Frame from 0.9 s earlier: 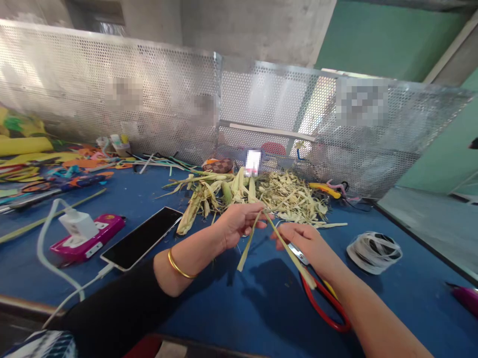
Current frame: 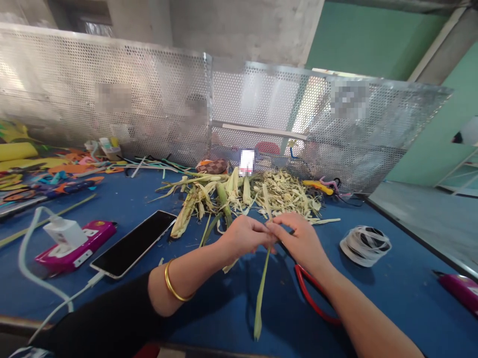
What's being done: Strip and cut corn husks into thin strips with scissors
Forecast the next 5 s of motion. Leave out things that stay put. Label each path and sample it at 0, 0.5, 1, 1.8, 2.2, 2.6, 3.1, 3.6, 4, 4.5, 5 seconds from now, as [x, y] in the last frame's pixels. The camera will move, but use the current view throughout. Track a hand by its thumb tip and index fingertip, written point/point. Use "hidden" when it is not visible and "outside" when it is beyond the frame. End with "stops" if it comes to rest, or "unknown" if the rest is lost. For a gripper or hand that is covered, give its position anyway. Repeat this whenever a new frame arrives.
thin corn husk strips: [269, 244] [264, 222] [258, 232] [260, 218] [270, 235] [271, 232] [268, 238] [265, 221] [264, 225] [263, 221] [269, 224]
left hand: [279, 238]/[276, 249] [266, 215]/[269, 227] [268, 221]/[263, 222] [260, 210]/[267, 218] [278, 234]/[273, 245] [276, 220]/[276, 240] [279, 244]/[273, 252] [261, 209]/[268, 222] [265, 217]/[267, 224] [268, 215]/[268, 220] [274, 220]/[273, 229]
right hand: [272, 222]/[273, 230] [280, 223]/[274, 220] [259, 248]/[256, 255] [285, 217]/[276, 218] [272, 217]/[279, 233] [277, 214]/[275, 225] [274, 217]/[273, 229] [273, 222]/[278, 240] [266, 236]/[273, 253] [278, 224]/[276, 232] [280, 217]/[273, 222]

